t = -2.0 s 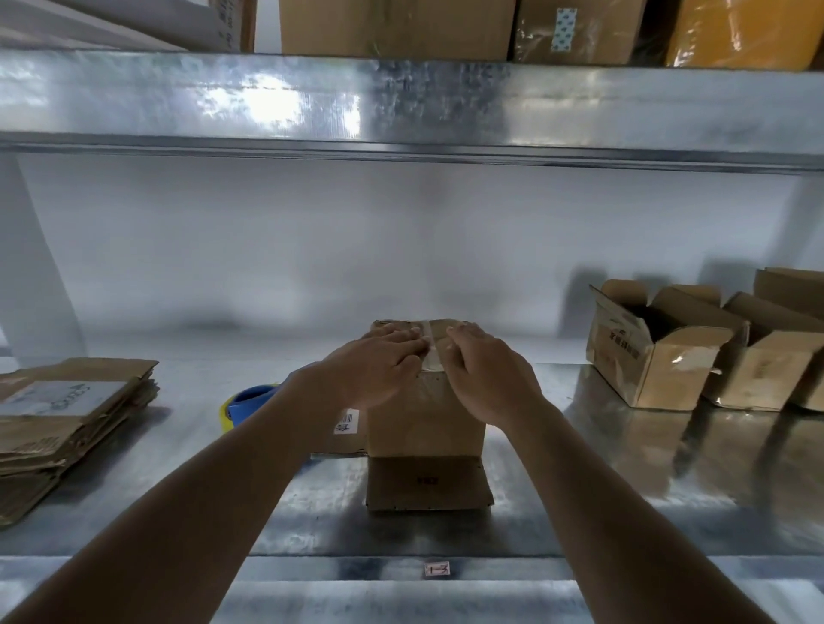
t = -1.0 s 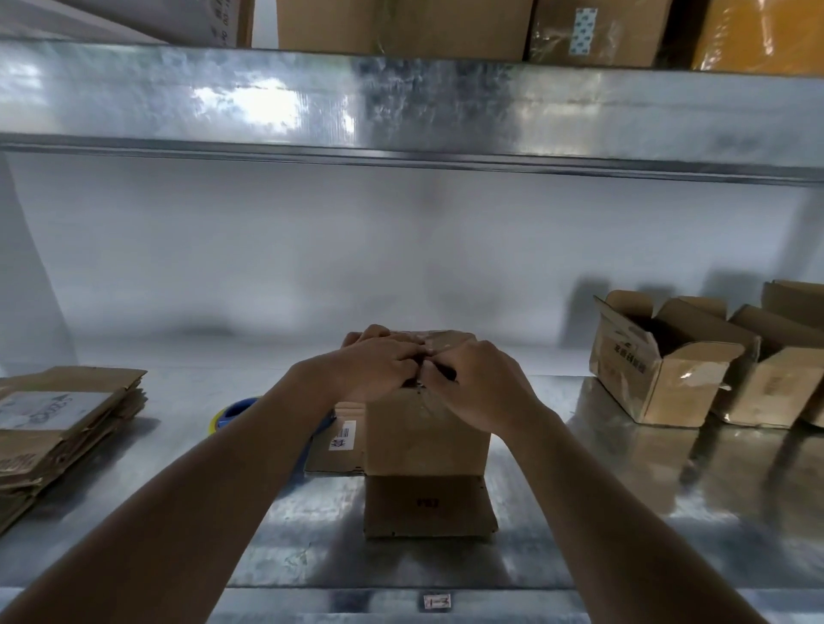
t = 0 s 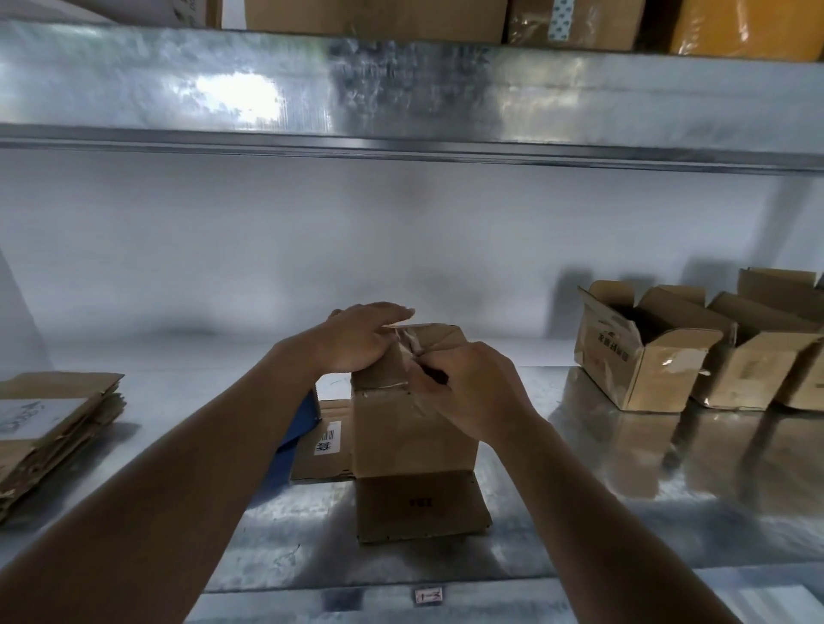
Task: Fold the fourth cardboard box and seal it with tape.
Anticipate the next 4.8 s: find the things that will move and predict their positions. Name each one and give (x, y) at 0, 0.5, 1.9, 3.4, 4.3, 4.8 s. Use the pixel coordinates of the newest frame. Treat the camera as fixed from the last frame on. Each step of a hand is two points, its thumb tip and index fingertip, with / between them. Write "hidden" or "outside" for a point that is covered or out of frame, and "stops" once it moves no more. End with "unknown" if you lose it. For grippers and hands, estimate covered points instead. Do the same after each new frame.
brown cardboard box with white interior: (415, 425) (414, 423) (454, 422) (460, 419) (441, 416) (458, 414)
left hand: (385, 325)/(414, 311) (359, 326)/(382, 310) (387, 371)/(409, 348) (418, 384)/(426, 346) (391, 386)/(432, 355) (410, 372)/(433, 357)
right hand: (409, 358)/(425, 385) (349, 384)/(379, 375) (431, 385)/(458, 365) (431, 379)/(510, 331) (432, 382)/(463, 347) (475, 387)/(468, 371)

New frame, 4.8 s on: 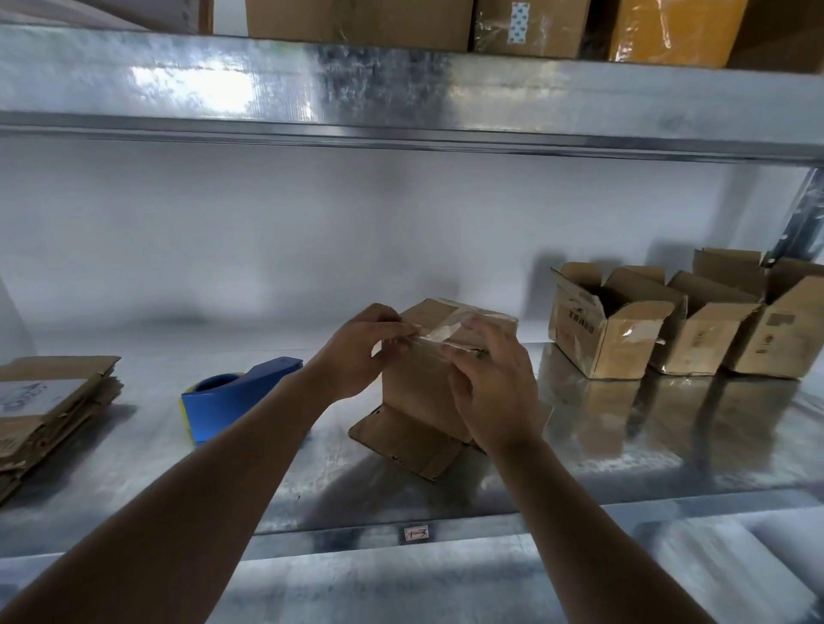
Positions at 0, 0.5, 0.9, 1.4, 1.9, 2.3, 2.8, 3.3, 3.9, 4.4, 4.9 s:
brown cardboard box with white interior: (440, 380) (438, 380) (445, 380) (446, 382) (453, 381) (461, 377) (485, 321) (502, 343) (497, 364) (493, 358) (488, 364)
left hand: (396, 344)/(417, 331) (403, 343)/(413, 328) (400, 348)/(401, 334) (398, 350)/(400, 333) (396, 391)/(385, 336) (391, 415)/(402, 346) (445, 357)/(418, 302) (466, 351)/(420, 266) (402, 291)/(397, 258) (455, 344)/(425, 312) (462, 354)/(444, 329)
right hand: (455, 353)/(448, 341) (468, 353)/(463, 343) (476, 361)/(485, 345) (478, 367)/(486, 341) (519, 400)/(525, 343) (522, 424)/(539, 341) (526, 367)/(548, 297) (567, 279)/(599, 270) (575, 335)/(585, 297) (531, 356)/(547, 332) (519, 346)/(519, 370)

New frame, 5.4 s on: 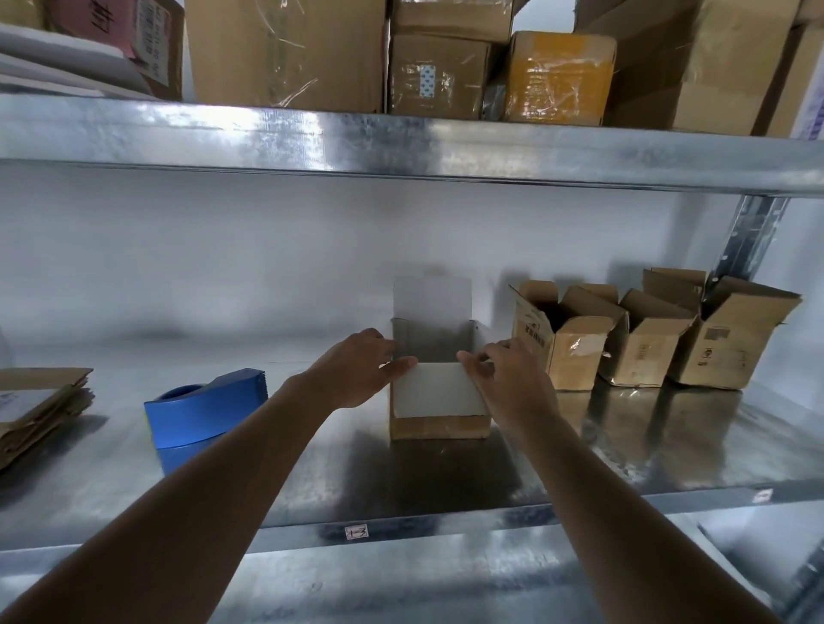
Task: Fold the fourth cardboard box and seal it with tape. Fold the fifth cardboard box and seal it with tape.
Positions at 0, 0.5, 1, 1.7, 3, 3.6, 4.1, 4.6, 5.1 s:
brown cardboard box with white interior: (439, 373) (441, 374) (462, 397) (649, 459) (818, 401) outside outside stops
left hand: (411, 359)/(403, 356) (424, 384)/(414, 367) (449, 407)/(431, 386) (654, 487)/(606, 456) outside/(811, 407) outside/(803, 392) outside/(804, 372) (811, 362)/(769, 349) (664, 390)/(620, 352)
right hand: (460, 353)/(476, 363) (461, 367)/(476, 368) (491, 387)/(504, 386) (691, 450)/(696, 435) outside outside outside outside/(792, 342) (676, 381)/(641, 372)

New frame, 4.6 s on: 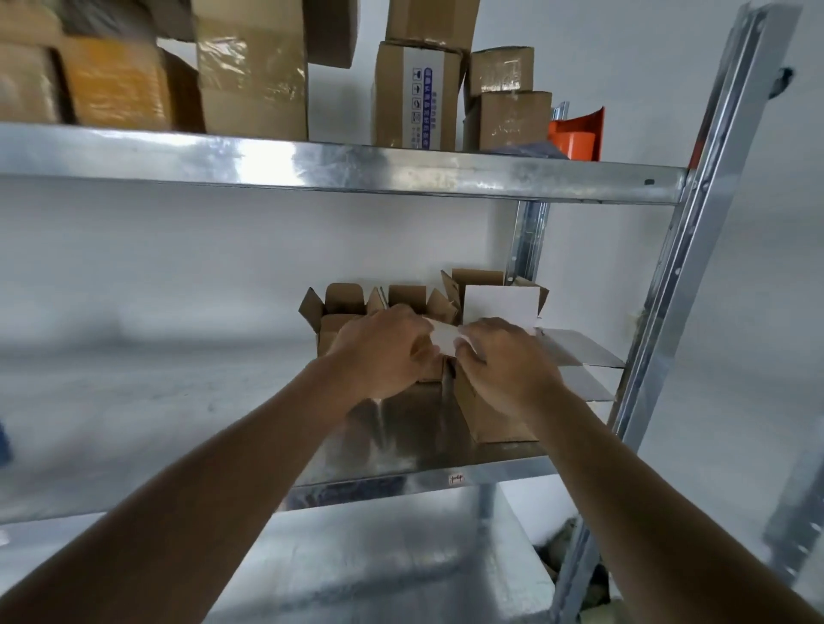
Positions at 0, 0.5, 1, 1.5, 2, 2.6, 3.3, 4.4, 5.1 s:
left hand: (442, 347)/(435, 338) (225, 376)/(235, 343) outside outside outside outside outside outside outside
right hand: (452, 336)/(457, 330) (254, 367)/(273, 362) outside outside outside outside outside outside outside

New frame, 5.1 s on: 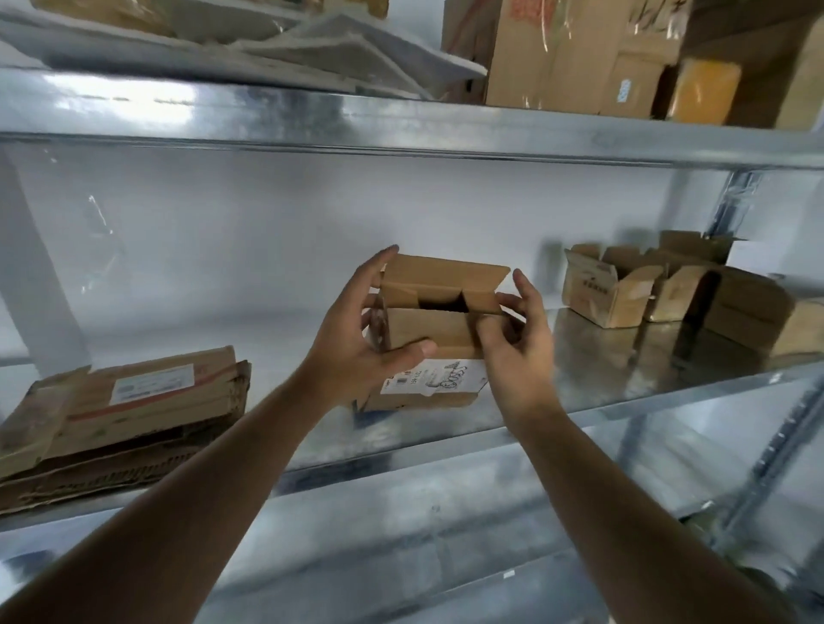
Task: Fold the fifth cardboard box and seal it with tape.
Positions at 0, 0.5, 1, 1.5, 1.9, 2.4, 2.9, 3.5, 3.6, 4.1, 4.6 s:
small cardboard box with scribbled white label: (435, 337) (533, 333) (563, 330) (550, 321) (552, 326) (554, 325) (549, 325) (543, 333) (543, 334) (560, 344) (558, 345)
left hand: (430, 345)/(395, 253) (536, 309)/(504, 285) (564, 309)/(550, 290) (543, 305)/(534, 286) (543, 295)/(533, 290) (548, 295)/(533, 287) (535, 291)/(529, 288) (529, 311)/(524, 299) (529, 316)/(523, 304) (555, 324)/(546, 310) (547, 316)/(541, 309)
right hand: (486, 309)/(516, 271) (579, 293)/(571, 282) (604, 294)/(591, 286) (583, 290)/(577, 280) (591, 291)/(579, 280) (594, 297)/(580, 326) (584, 350)/(592, 342) (595, 324)/(587, 340) (596, 327)/(589, 347) (579, 290)/(575, 284) (545, 299)/(540, 307)

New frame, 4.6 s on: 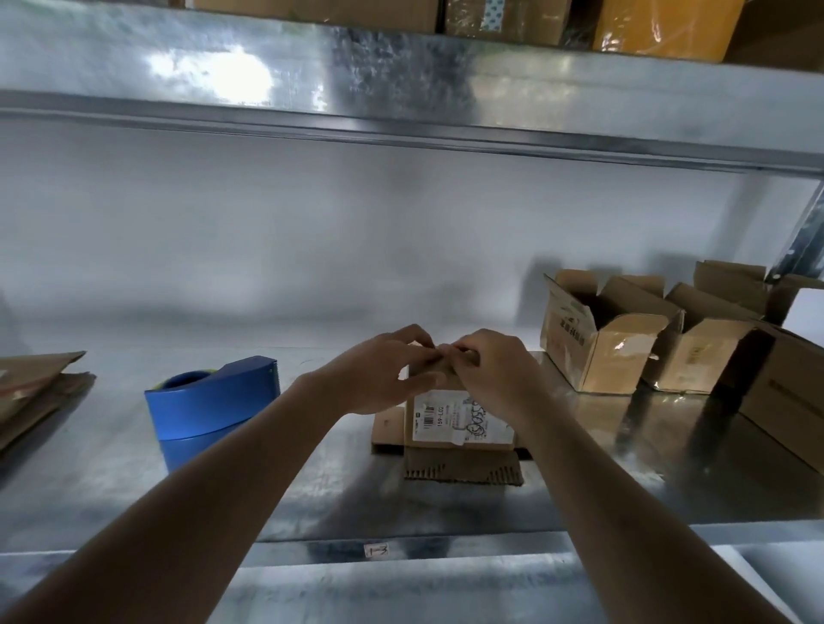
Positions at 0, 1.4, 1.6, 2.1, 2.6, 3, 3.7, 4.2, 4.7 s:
small cardboard box with scribbled white label: (461, 414) (410, 414) (412, 415) (412, 419) (413, 412) (413, 412) (413, 412) (420, 411) (423, 414)
blue tape dispenser with yellow roll: (212, 400) (320, 316) (333, 314) (351, 322) (330, 322) (315, 327) (305, 332) (303, 331) (308, 341)
left hand: (439, 373)/(445, 360) (306, 354)/(311, 307) (321, 351)/(328, 300) (336, 347)/(346, 308) (336, 292)/(353, 282) (328, 287)/(341, 286) (321, 300)/(334, 293) (327, 300)/(338, 294) (335, 303)/(340, 302)
right hand: (448, 347)/(447, 356) (403, 341)/(409, 319) (397, 347)/(407, 311) (417, 330)/(414, 340) (422, 337)/(410, 358) (438, 328)/(435, 342) (451, 322)/(442, 343) (458, 341)/(465, 361) (469, 347)/(469, 355)

